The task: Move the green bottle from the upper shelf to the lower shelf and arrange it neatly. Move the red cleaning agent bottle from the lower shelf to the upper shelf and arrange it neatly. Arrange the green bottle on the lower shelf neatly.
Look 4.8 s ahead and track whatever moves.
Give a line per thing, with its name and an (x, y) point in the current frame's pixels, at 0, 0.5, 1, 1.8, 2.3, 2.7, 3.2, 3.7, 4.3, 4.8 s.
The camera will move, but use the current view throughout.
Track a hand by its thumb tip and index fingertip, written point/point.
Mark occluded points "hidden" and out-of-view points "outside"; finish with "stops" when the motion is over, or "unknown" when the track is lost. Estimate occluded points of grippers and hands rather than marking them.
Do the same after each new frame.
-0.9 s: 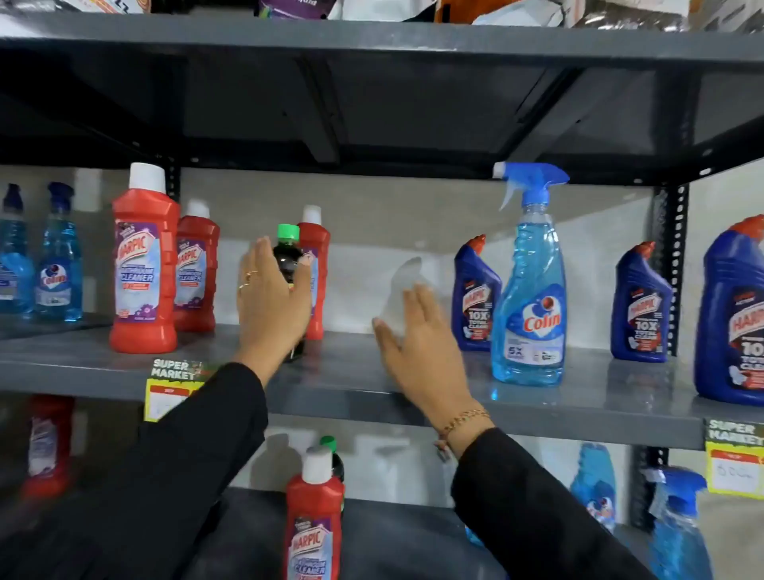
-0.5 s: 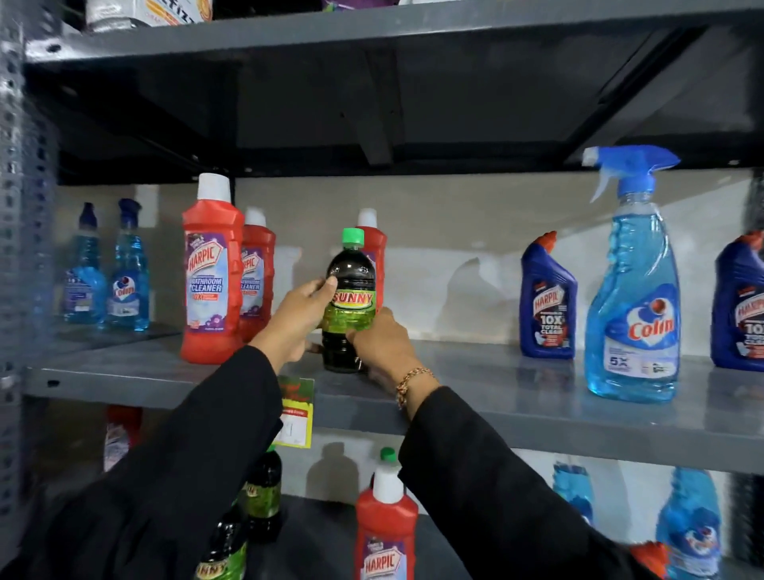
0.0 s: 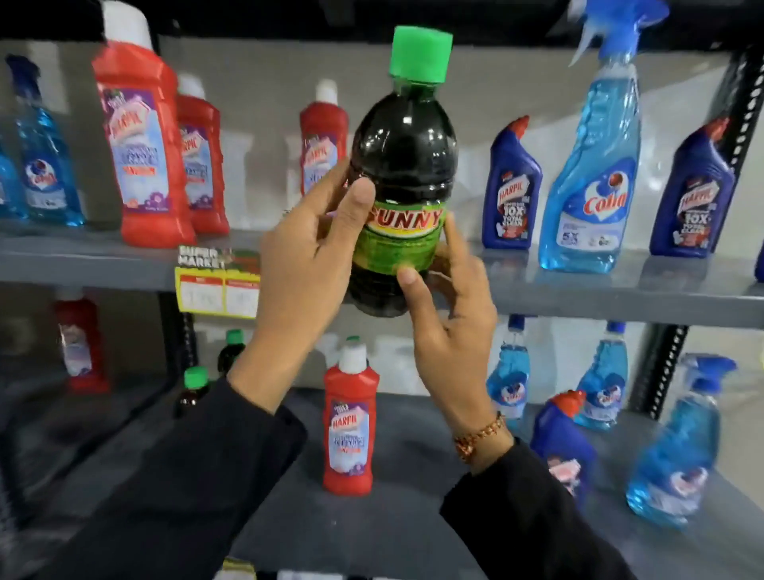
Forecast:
dark Sunny bottle with green cap: (401, 185) (424, 408) (428, 451) (423, 448) (423, 448) (423, 448) (423, 448) (425, 447) (372, 440) (344, 447)
red Harpic bathroom cleaner bottle: (350, 422) (350, 422) (350, 422) (349, 441) (341, 217) (314, 124) (300, 172) stops
left hand: (364, 176)/(369, 147) (410, 406)/(409, 382) (419, 451)/(414, 435) (328, 441)/(332, 420) (306, 250)/(296, 212) (308, 160)/(290, 93) (272, 152)/(256, 106) (401, 442)/(397, 413) (362, 437)/(356, 413) (324, 437)/(321, 422)
right hand: (404, 265)/(450, 206) (432, 447)/(443, 406) (435, 496)/(440, 462) (342, 495)/(354, 464) (349, 321)/(395, 264) (314, 167)/(327, 137) (311, 178)/(347, 151) (404, 470)/(444, 437) (363, 471)/(382, 441) (348, 480)/(373, 440)

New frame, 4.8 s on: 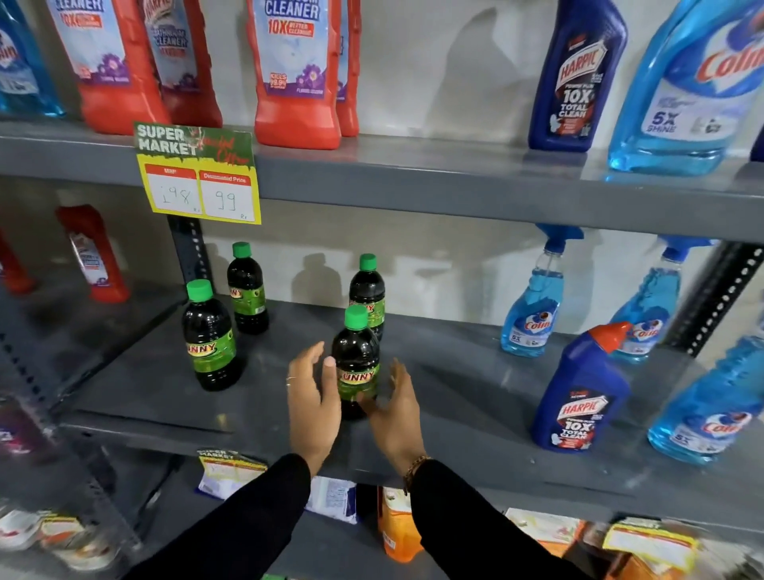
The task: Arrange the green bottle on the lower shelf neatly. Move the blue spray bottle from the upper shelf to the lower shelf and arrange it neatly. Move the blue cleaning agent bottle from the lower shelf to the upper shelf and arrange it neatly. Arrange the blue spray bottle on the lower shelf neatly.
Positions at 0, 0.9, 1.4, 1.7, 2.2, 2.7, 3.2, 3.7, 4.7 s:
blue Colin spray bottle: (698, 66) outside (652, 280) (504, 364) (477, 363) stops
dark blue Harpic bottle with red cap: (581, 392) (581, 392) (581, 392) (581, 392) (581, 392) (581, 391) (745, 309) outside (663, 81)
left hand: (333, 357)/(330, 341) outside (694, 354)/(675, 276) (503, 391)/(483, 348) (473, 387)/(461, 370) (576, 390)/(554, 369) outside/(744, 295) (746, 1)/outside (486, 351)/(460, 335)
right hand: (359, 397)/(386, 361) outside (623, 410)/(657, 341) (510, 428)/(523, 391) (514, 414)/(524, 396) (585, 433)/(606, 402) outside outside (482, 410)/(504, 370)

